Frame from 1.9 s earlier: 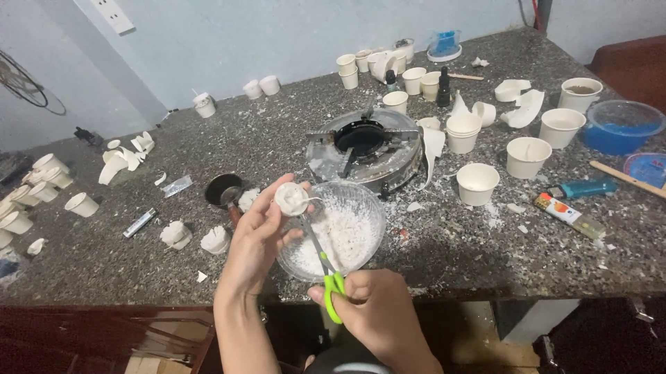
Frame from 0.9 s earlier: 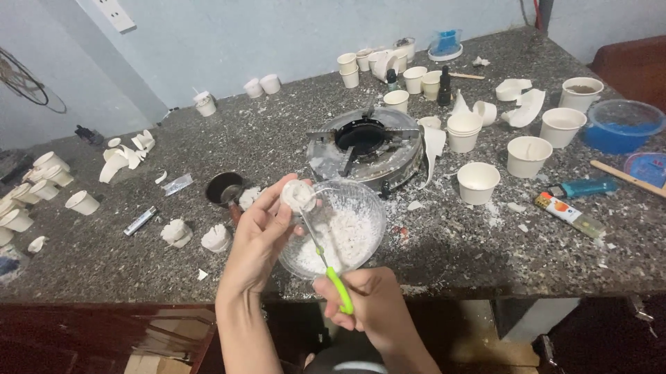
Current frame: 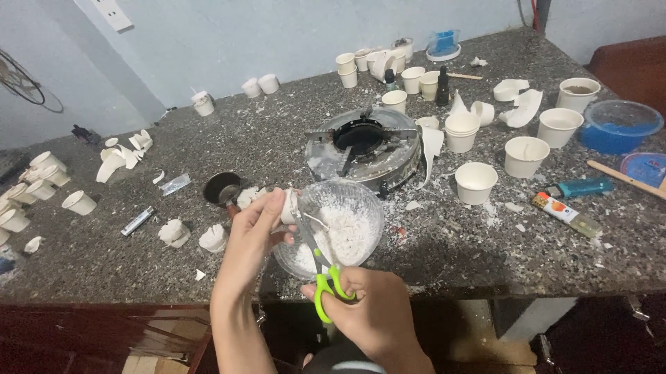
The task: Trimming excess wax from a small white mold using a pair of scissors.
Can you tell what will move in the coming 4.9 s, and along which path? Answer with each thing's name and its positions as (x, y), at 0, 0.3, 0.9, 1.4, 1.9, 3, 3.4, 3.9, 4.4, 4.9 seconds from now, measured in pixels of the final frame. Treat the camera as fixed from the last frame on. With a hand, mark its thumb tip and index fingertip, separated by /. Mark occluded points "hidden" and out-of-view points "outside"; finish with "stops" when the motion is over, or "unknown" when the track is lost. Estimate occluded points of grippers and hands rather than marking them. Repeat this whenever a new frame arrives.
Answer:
small white wax candle with wick: (288, 207) (294, 208) (298, 207) (282, 197) (288, 207) (287, 220) (285, 217) (282, 211) (294, 210) (297, 210)
green-handled scissors: (321, 263) (324, 262) (325, 259) (318, 269) (321, 262) (342, 264) (357, 254) (359, 243) (387, 230) (375, 235)
left hand: (284, 195)/(297, 211) (292, 202)/(308, 202) (292, 212)/(309, 192) (269, 198)/(285, 172) (272, 201)/(299, 186) (268, 217)/(288, 201) (268, 216)/(284, 198) (269, 216)/(280, 191) (311, 226)/(290, 191) (304, 222)/(296, 189)
right hand: (307, 292)/(360, 304) (309, 289)/(359, 304) (313, 282)/(338, 317) (316, 297)/(340, 325) (311, 289)/(353, 308) (342, 289)/(365, 314) (376, 277)/(371, 270) (364, 271)/(380, 260) (384, 255)/(397, 214) (375, 261)/(380, 231)

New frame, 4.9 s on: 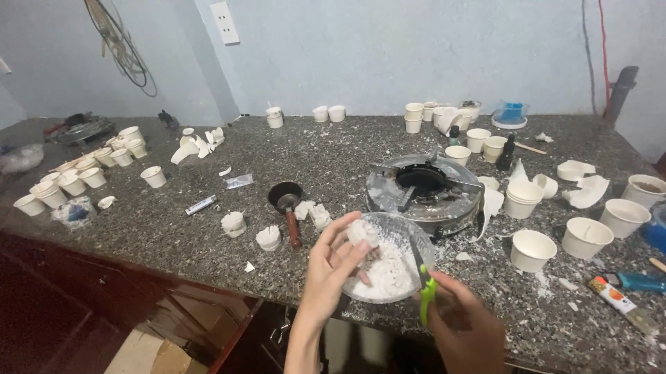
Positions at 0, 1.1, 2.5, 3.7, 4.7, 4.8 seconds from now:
small white wax candle with wick: (361, 234) (352, 237) (345, 235) (351, 238) (346, 248) (345, 248)
green-handled scissors: (425, 275) (393, 284) (388, 290) (392, 289) (390, 292) (387, 293)
left hand: (368, 245)/(362, 214) (354, 241)/(368, 225) (346, 245)/(355, 222) (354, 244)/(362, 224) (339, 243)/(357, 235) (335, 241)/(355, 235)
right hand: (420, 301)/(430, 273) (394, 310)/(407, 281) (392, 317)/(397, 285) (396, 317)/(402, 287) (390, 317)/(395, 286) (385, 318)/(392, 286)

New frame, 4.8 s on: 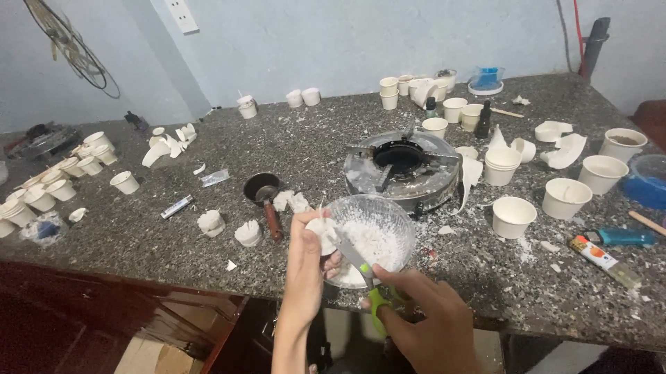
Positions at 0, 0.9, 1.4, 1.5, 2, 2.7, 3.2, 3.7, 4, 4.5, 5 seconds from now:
small white wax candle with wick: (322, 236) (322, 222) (325, 220) (325, 220) (339, 219) (332, 219) (349, 224) (329, 223) (328, 223) (332, 226) (320, 223)
green-handled scissors: (369, 276) (362, 274) (365, 270) (365, 269) (372, 271) (368, 269) (381, 267) (376, 271) (371, 271) (373, 271) (377, 271)
left hand: (310, 230)/(332, 222) (322, 230)/(324, 197) (337, 239)/(321, 199) (338, 239)/(320, 201) (351, 238)/(334, 196) (344, 238)/(326, 199) (361, 243)/(346, 201) (316, 226)/(330, 199) (313, 224)/(329, 201) (348, 242)/(339, 206) (332, 235)/(321, 199)
right hand: (370, 302)/(373, 269) (357, 302)/(368, 270) (361, 297)/(370, 263) (360, 297)/(370, 262) (369, 300)/(377, 273) (378, 300)/(374, 263) (378, 291)/(387, 257) (378, 300)/(380, 260) (376, 298)/(371, 260) (378, 298)/(375, 258) (375, 300)/(381, 261)

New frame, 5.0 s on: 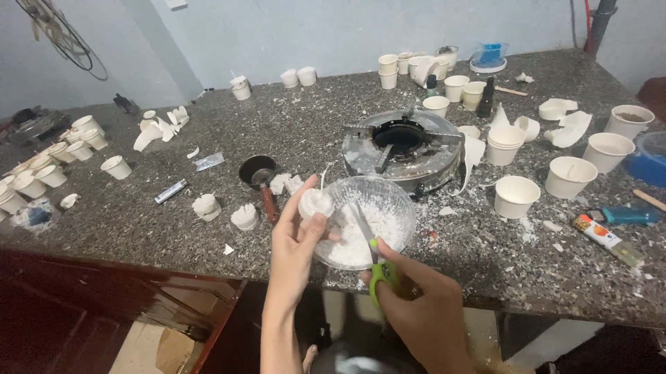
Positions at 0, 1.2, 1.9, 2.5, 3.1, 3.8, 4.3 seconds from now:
small white wax candle with wick: (315, 205) (320, 213) (313, 223) (310, 219) (322, 205) (319, 203) (327, 206)
green-handled scissors: (375, 252) (371, 263) (365, 267) (366, 266) (367, 259) (374, 251) (369, 260)
left hand: (328, 216)/(316, 180) (292, 207)/(333, 201) (291, 205)/(336, 216) (286, 203)/(333, 210) (320, 220)/(320, 186) (323, 220)/(312, 187) (334, 227)/(322, 187)
right hand: (372, 281)/(378, 242) (373, 287)/(374, 247) (372, 292)/(364, 253) (375, 292)/(368, 252) (362, 284)/(368, 246) stops

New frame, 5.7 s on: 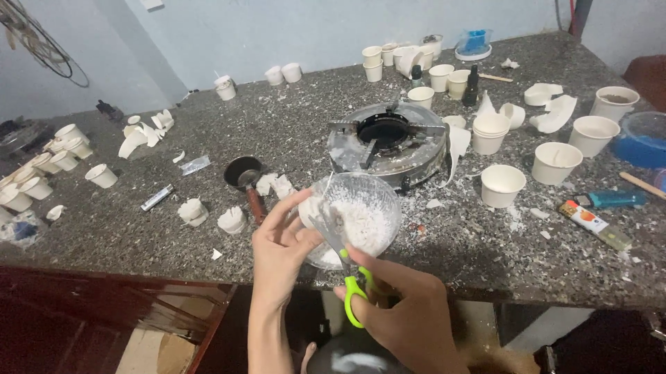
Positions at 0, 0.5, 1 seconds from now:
green-handled scissors: (347, 262) (358, 252) (352, 257)
left hand: (329, 232)/(312, 193) (318, 232)/(295, 193) (320, 239)/(300, 200)
right hand: (345, 291)/(346, 249) (349, 283)/(358, 242) (354, 282)/(353, 244)

